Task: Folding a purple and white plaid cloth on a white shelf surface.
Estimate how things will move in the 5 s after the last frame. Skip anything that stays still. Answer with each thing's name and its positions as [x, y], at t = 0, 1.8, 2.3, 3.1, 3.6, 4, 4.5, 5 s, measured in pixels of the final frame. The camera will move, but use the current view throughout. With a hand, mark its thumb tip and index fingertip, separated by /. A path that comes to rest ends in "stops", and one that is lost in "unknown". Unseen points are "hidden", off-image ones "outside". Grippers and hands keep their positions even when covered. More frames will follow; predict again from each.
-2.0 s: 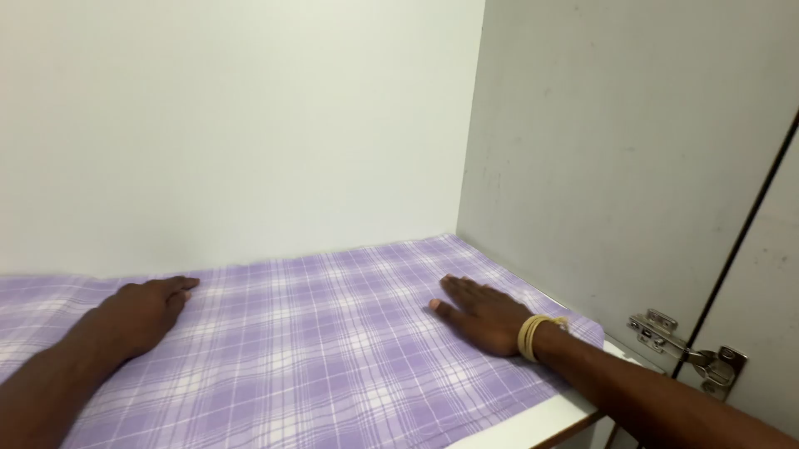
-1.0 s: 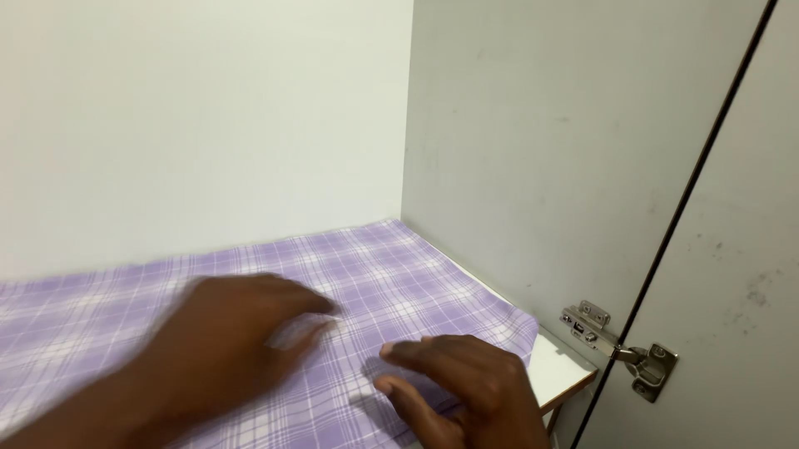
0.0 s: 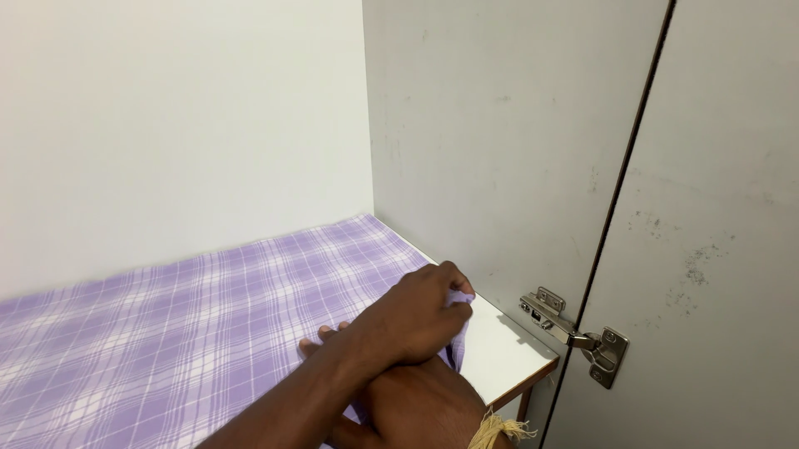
purple and white plaid cloth: [206, 349] [189, 355] [212, 346] [150, 345] [143, 343] [161, 339] [152, 337] [136, 341]
left hand: [464, 313]/[460, 297] [479, 290]/[468, 293] [203, 326]/[197, 311] [141, 341]/[130, 297] [134, 364]/[121, 298] [134, 360]/[113, 299] [115, 373]/[93, 307] [112, 346]/[95, 304]
right hand: outside/[308, 393] outside/[351, 412] [313, 402]/[363, 325] [134, 378]/[199, 312] [102, 347]/[152, 304] [233, 292]/[268, 261] [343, 256]/[378, 235] [137, 335]/[173, 283]

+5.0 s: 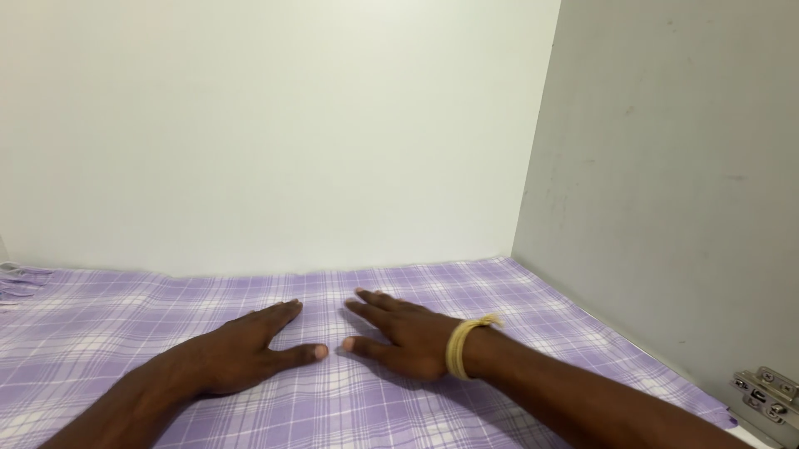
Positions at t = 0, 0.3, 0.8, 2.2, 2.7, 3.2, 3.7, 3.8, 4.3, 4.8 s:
purple and white plaid cloth: [331, 349] [332, 346] [333, 350] [338, 366] [351, 367] [340, 349] [345, 351] [351, 353] [355, 345] [348, 350]
left hand: [320, 350]/[292, 309] [313, 348]/[287, 308] [308, 348]/[283, 312] [273, 410]/[287, 314] [279, 402]/[286, 316] [394, 446]/[402, 347] outside/[506, 445] outside/[507, 447] [437, 413]/[434, 354] [442, 440]/[408, 359]
right hand: [350, 345]/[359, 303] [349, 331]/[363, 299] [464, 291]/[472, 278] [405, 414]/[406, 351] [567, 386]/[556, 336] [569, 379]/[570, 339] [568, 382]/[567, 339] [568, 383]/[566, 340] [556, 390]/[543, 339] [444, 420]/[415, 349]

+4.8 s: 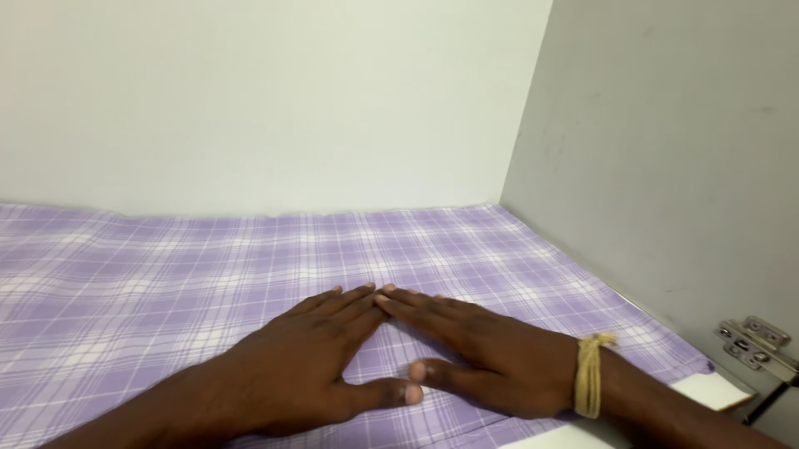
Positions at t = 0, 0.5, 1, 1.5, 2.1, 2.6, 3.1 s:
purple and white plaid cloth: [312, 299] [296, 299] [290, 302] [270, 304] [268, 307] [266, 303] [223, 329]
left hand: [411, 393]/[381, 310] [416, 403]/[387, 306] [405, 392]/[393, 308] [390, 400]/[395, 315] [383, 397]/[393, 317] [373, 391]/[391, 323] [298, 315]/[302, 279]
right hand: [414, 373]/[387, 299] [464, 331]/[438, 283] [478, 296]/[491, 259] [426, 294]/[408, 265] [461, 249]/[466, 231] [461, 230]/[482, 220] [458, 234]/[475, 222]

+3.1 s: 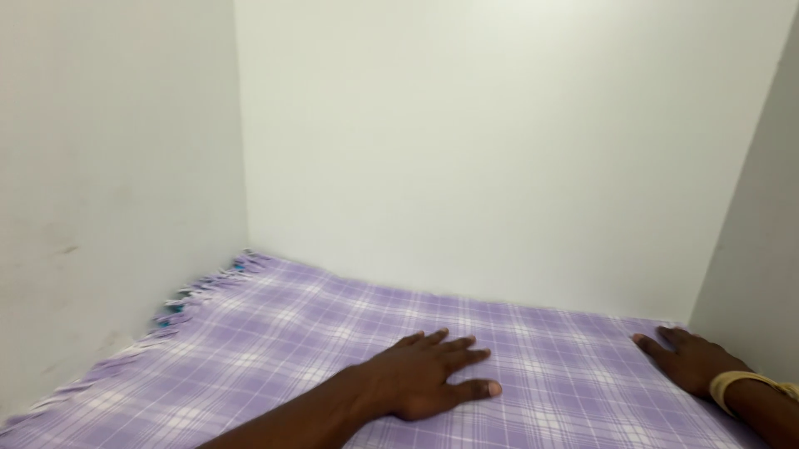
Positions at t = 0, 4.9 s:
purple and white plaid cloth: [399, 380] [449, 375]
left hand: [494, 386]/[484, 354] [358, 277]/[349, 215]

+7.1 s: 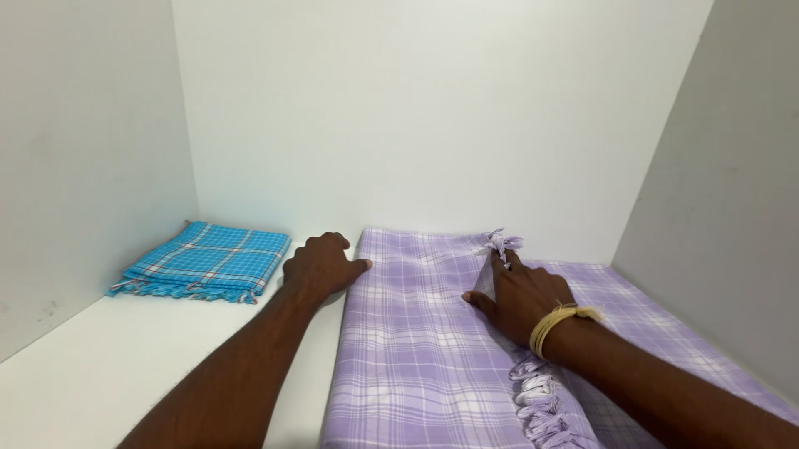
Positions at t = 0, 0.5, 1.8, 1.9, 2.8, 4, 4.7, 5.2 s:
purple and white plaid cloth: [493, 343] [517, 344] [563, 345] [568, 342] [569, 350] [571, 348] [574, 342] [576, 339]
left hand: [371, 269]/[341, 250] [396, 270]/[372, 249] [410, 271]/[382, 259] [410, 272]/[382, 260] [408, 282]/[382, 258] [406, 283]/[386, 262] [413, 285]/[398, 258] [452, 302]/[466, 299]
right hand: [468, 295]/[499, 251] [515, 317]/[549, 271] [618, 331]/[621, 260] [624, 321]/[627, 248] [657, 336]/[642, 260] [751, 322]/[716, 258] outside/[718, 290] [592, 310]/[621, 297]

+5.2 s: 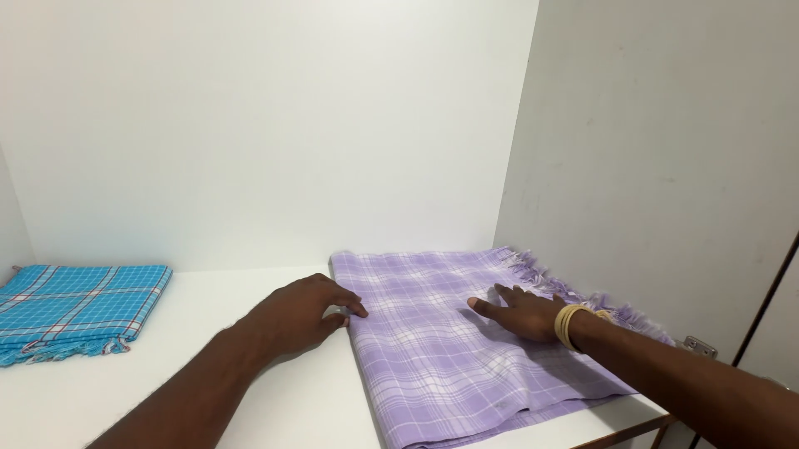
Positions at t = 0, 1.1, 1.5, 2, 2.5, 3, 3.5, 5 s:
purple and white plaid cloth: [462, 334] [406, 338] [405, 343] [400, 346] [401, 350] [397, 351] [407, 344] [366, 326]
left hand: [344, 323]/[359, 316] [297, 342]/[262, 310] [297, 341]/[261, 300] [292, 341]/[261, 299] [294, 341]/[263, 299] [293, 340]/[260, 297] [374, 424]/[370, 315] unknown
right hand: [473, 305]/[498, 287] [343, 412]/[348, 353] outside/[340, 416] outside/[480, 391] [550, 419]/[516, 383] [593, 389]/[549, 360] [413, 370]/[391, 338] [340, 360]/[312, 350]

